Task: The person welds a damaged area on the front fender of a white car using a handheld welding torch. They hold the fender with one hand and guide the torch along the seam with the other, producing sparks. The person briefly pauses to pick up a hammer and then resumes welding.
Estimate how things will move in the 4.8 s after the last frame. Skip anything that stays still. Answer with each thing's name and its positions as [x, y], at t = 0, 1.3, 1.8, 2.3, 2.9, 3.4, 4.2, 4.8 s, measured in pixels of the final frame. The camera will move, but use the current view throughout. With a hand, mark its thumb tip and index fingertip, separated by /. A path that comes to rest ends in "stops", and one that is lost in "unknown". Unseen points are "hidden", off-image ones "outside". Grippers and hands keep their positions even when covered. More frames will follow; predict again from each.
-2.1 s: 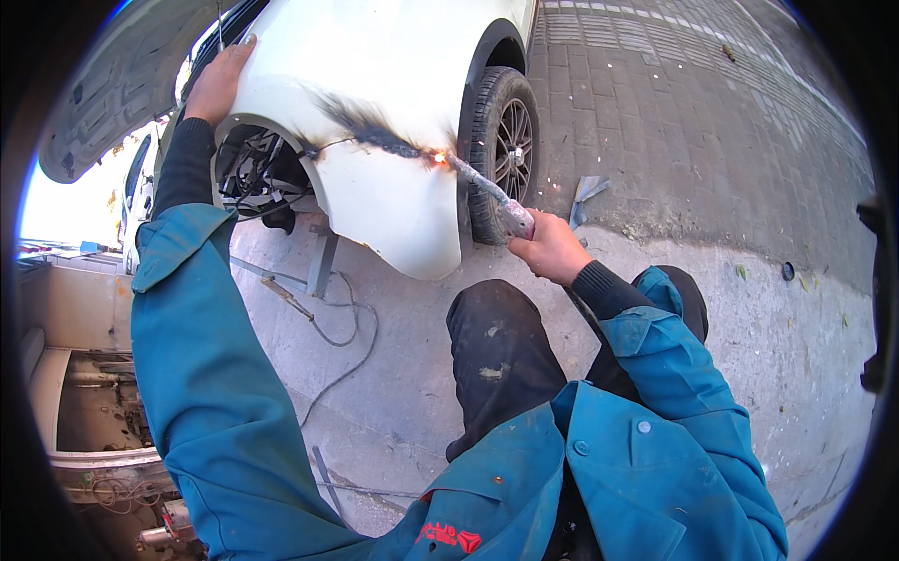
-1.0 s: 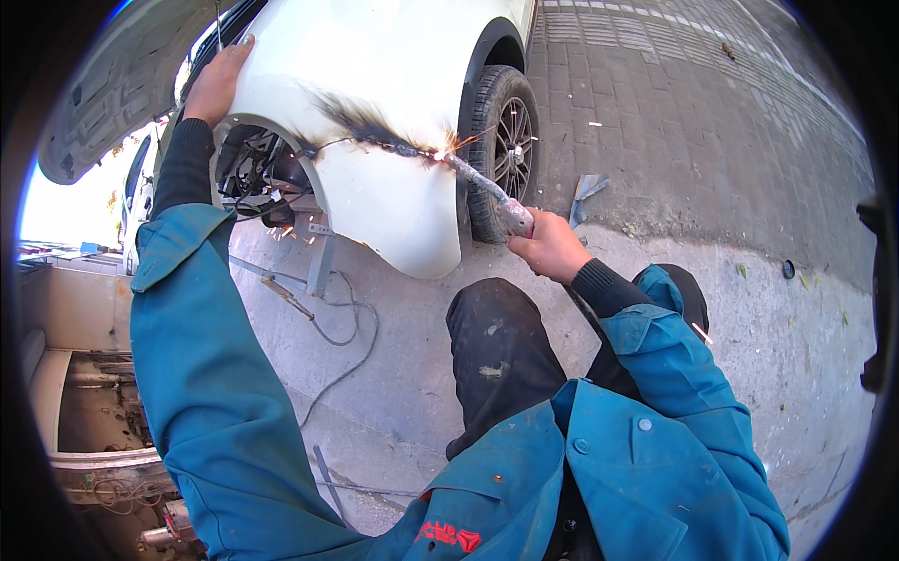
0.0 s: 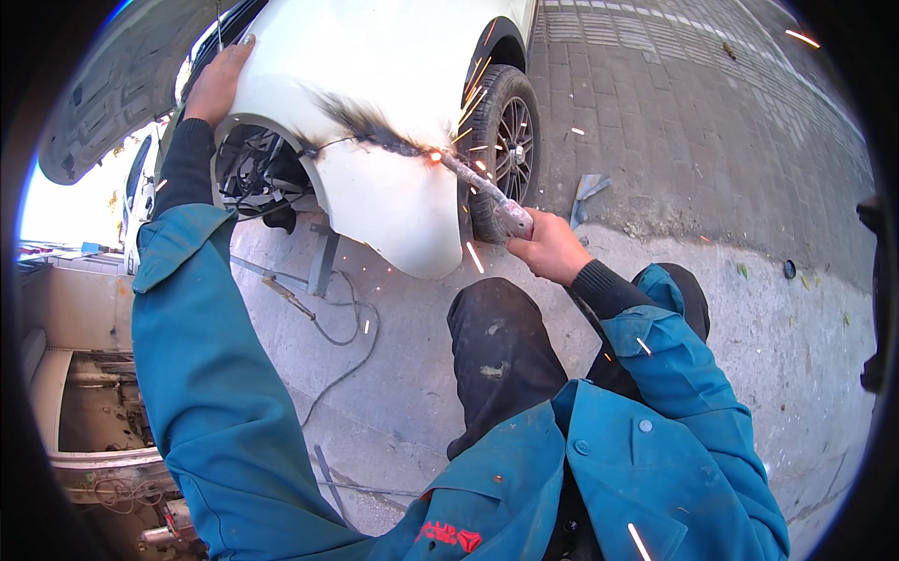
gray handheld welding torch: [510, 209] [649, 155] hidden hidden [546, 209] [519, 201] [502, 204] [501, 207]
left hand: [244, 42]/[248, 47] [244, 39]/[250, 45] [245, 41]/[247, 39] [254, 50]/[259, 29] [245, 45]/[238, 50] stops
right hand: [511, 244]/[518, 236] [639, 188]/[641, 187] unknown

